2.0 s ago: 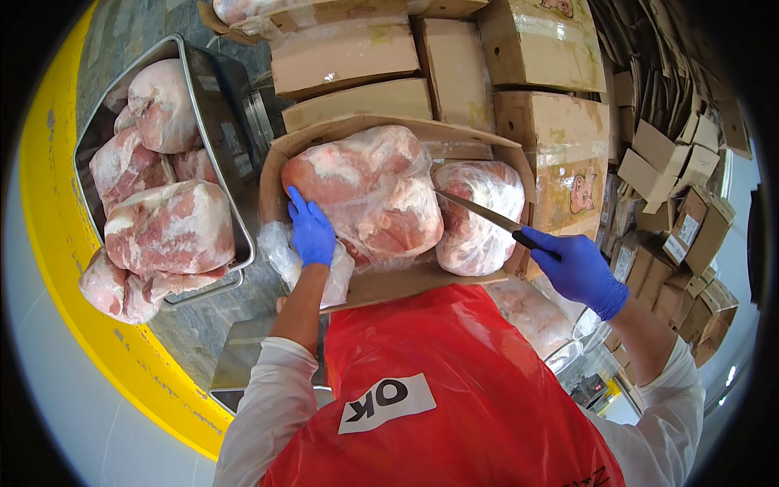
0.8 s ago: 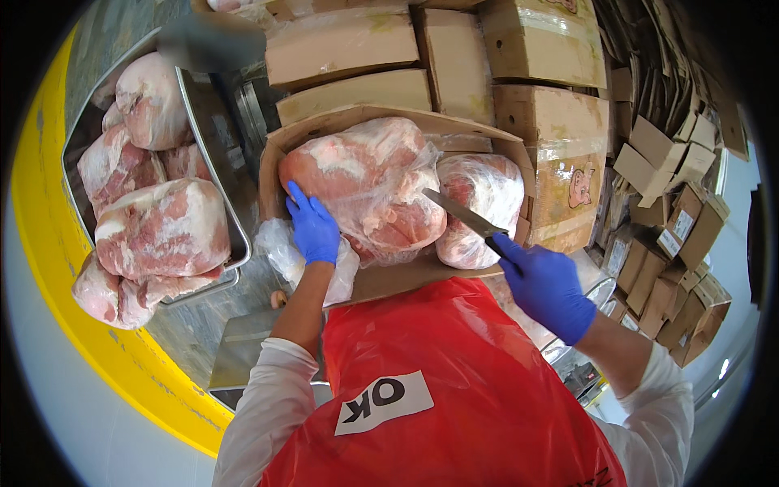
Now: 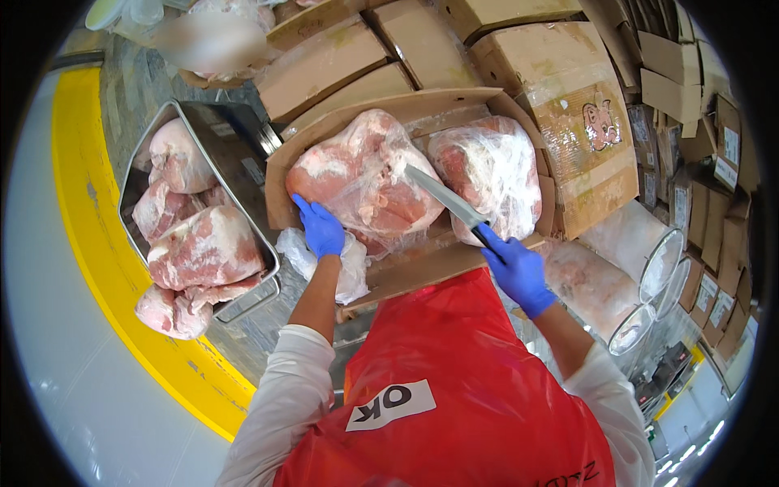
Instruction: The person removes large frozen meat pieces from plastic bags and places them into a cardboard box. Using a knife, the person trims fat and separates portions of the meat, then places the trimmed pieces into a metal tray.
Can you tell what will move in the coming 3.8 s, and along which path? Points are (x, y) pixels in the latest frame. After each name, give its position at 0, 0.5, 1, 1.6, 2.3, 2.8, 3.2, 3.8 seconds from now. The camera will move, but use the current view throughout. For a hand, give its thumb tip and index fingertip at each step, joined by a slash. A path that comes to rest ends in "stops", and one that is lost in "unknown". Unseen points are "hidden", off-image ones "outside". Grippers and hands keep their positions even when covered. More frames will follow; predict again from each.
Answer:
black-handled knife: (459, 207) (482, 172) (466, 179) (461, 208) (488, 245) (494, 241) (483, 216) (490, 166)
clear plastic meat wrap: (374, 184) (374, 184) (374, 184) (374, 184) (379, 179) (379, 178) (381, 178) (362, 171)
left hand: (316, 203)/(293, 195) (319, 206)/(296, 197) (323, 207)/(299, 198) (317, 203)/(293, 194) (403, 165)/(404, 145) (400, 160)/(401, 157) (402, 158)/(394, 159) (348, 138)/(350, 139)
right hand: (487, 253)/(483, 228) (527, 199)/(517, 183) (500, 212)/(491, 189) (473, 251)/(477, 227) (516, 282)/(510, 258) (519, 280)/(513, 256) (509, 254)/(502, 231) (532, 180)/(516, 171)

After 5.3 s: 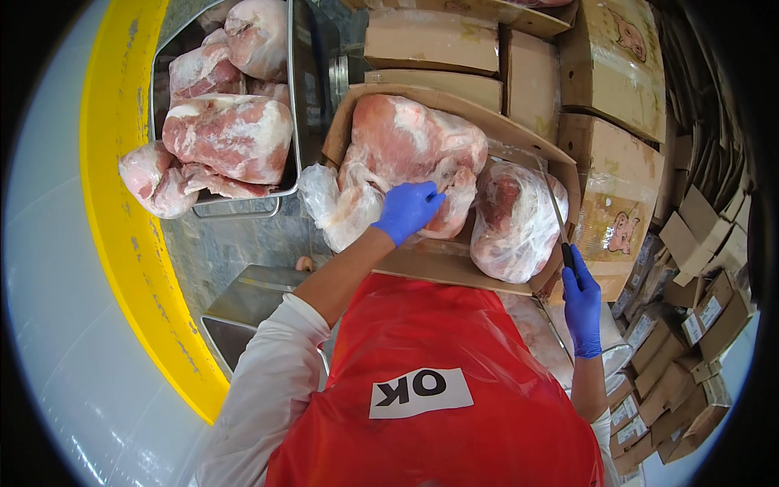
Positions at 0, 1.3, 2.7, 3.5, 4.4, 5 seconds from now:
black-handled knife: (561, 225) (519, 252) (533, 290) (520, 274) (488, 289) (489, 296)
clear plastic meat wrap: (420, 192) (423, 170) (409, 181) (382, 187) (397, 207) (386, 208)
left hand: (442, 197)/(428, 198) (443, 174)/(439, 159) (451, 225)/(444, 221) (388, 223)/(390, 226) (415, 234)/(408, 243) (376, 246)/(372, 257)
right hand: (565, 271)/(569, 248) (527, 299)/(533, 276) (513, 328)/(528, 314) (503, 317)/(520, 300) (482, 332)/(495, 313) (489, 344)/(499, 323)

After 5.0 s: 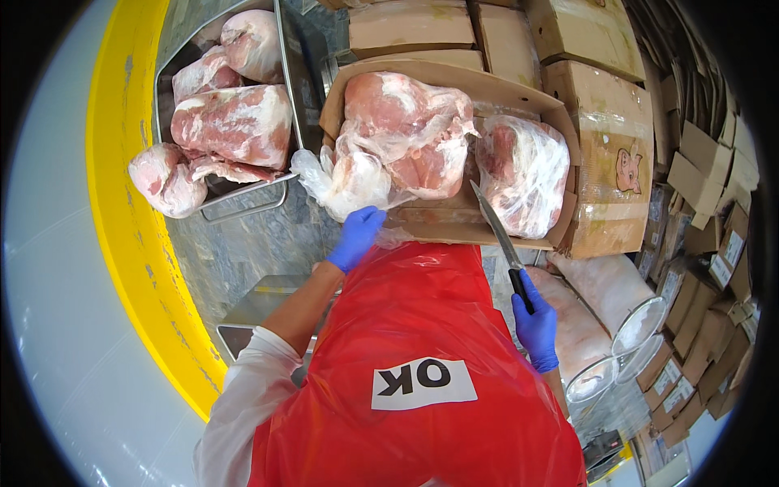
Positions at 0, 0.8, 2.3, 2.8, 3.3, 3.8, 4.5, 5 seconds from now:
black-handled knife: (506, 245) (445, 130) (469, 177) (470, 193) (410, 193) (472, 180) (475, 191) (422, 194)
clear plastic meat wrap: (389, 183) (374, 155) (377, 145) (380, 146) (378, 145) (378, 142) stops
crumpled bunch of white plastic bags: (344, 180) (333, 172) (331, 167) (334, 165) stops
left hand: (383, 214)/(381, 226) (381, 168)/(352, 153) (370, 181)/(357, 149) (371, 175)/(357, 144) (375, 171)/(360, 143) (373, 171)/(359, 140) (368, 170)/(356, 139) (372, 163)/(359, 135)
right hand: (516, 298)/(522, 273) (487, 183)/(479, 153) (510, 205)/(490, 185) (518, 233)/(500, 205) (436, 221)/(427, 198) (518, 208)/(492, 189) (525, 225)/(503, 202) (462, 221)/(426, 192)

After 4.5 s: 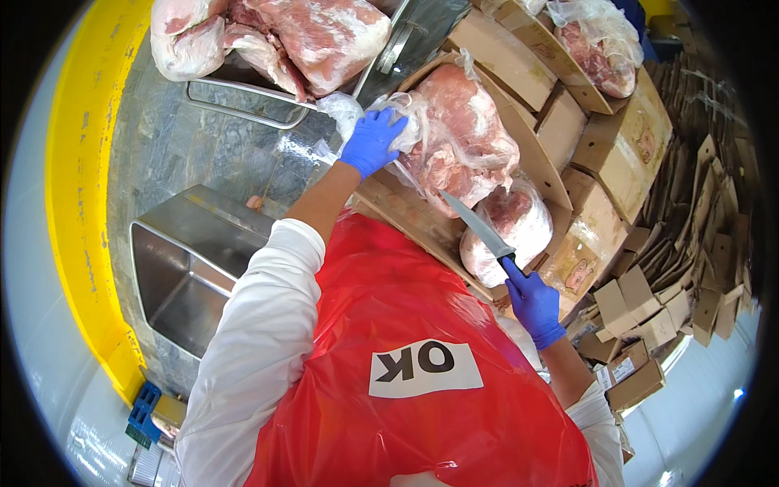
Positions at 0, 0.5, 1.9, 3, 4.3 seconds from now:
black-handled knife: (487, 235) (469, 223) (481, 239) (491, 212) (496, 201)
right hand: (509, 283)/(505, 258) (493, 265)/(475, 224) (502, 291)/(496, 262) (527, 237)/(511, 224) (509, 239)/(505, 219)

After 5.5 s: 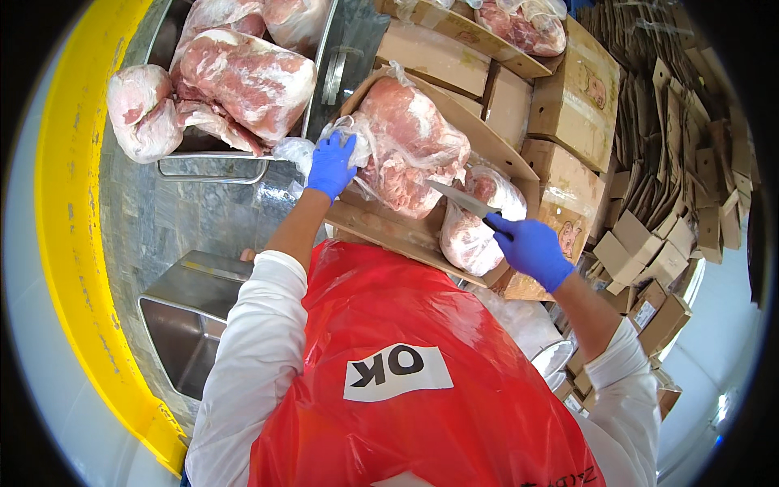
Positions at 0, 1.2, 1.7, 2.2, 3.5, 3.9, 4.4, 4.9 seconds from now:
black-handled knife: (472, 206) (439, 218) (451, 227) (437, 206) (448, 239) (457, 237) (478, 232) (482, 209)
clear plastic meat wrap: (371, 149) (363, 144) (364, 144) (366, 144) (390, 132) (403, 130) (404, 139) (406, 145)
crumpled bunch of white plastic bags: (324, 149) (322, 139) (324, 141) (323, 143) (357, 129) stops
left hand: (355, 167)/(355, 136) (343, 160)/(350, 128) (348, 161)/(351, 131) (354, 159)/(352, 128) (403, 171)/(416, 139) (415, 164)/(413, 154) (411, 155)/(405, 152) (411, 158)/(404, 150)
right hand: (497, 238)/(488, 221) (446, 257)/(446, 238) (467, 268)/(465, 248) (446, 239)/(444, 219) (455, 281)/(457, 262) (457, 281)/(466, 260) (472, 270)/(480, 248) (489, 247)/(485, 227)

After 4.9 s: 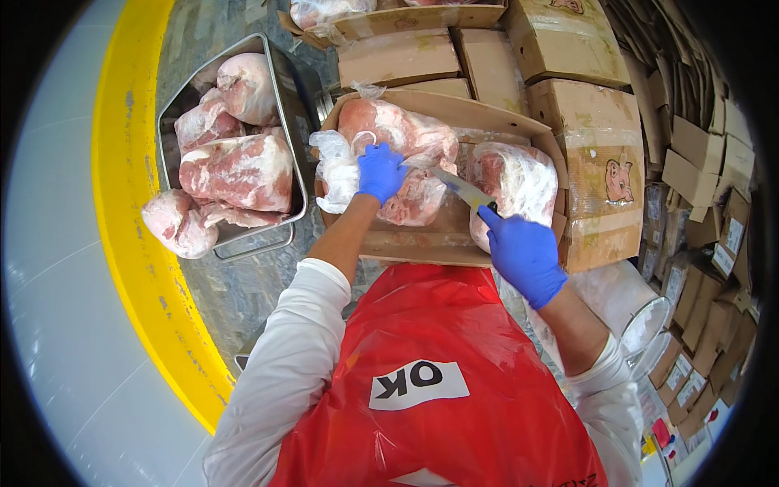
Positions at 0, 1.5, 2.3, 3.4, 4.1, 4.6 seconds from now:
black-handled knife: (471, 196) (492, 240) (507, 220) (483, 252) (466, 232) (455, 205)
clear plastic meat wrap: (396, 158) (422, 149) (404, 176) (411, 156) (393, 166) (387, 172)
left hand: (405, 168)/(397, 164) (429, 154)/(433, 148) (443, 226)/(444, 217) (421, 170)/(421, 168) (391, 163)/(383, 163) (383, 170)/(377, 171)
right hand: (494, 233)/(484, 212) (489, 286)/(500, 266) (504, 261)/(515, 241) (491, 299)/(499, 275) (483, 277)/(481, 251) (479, 237)/(475, 216)

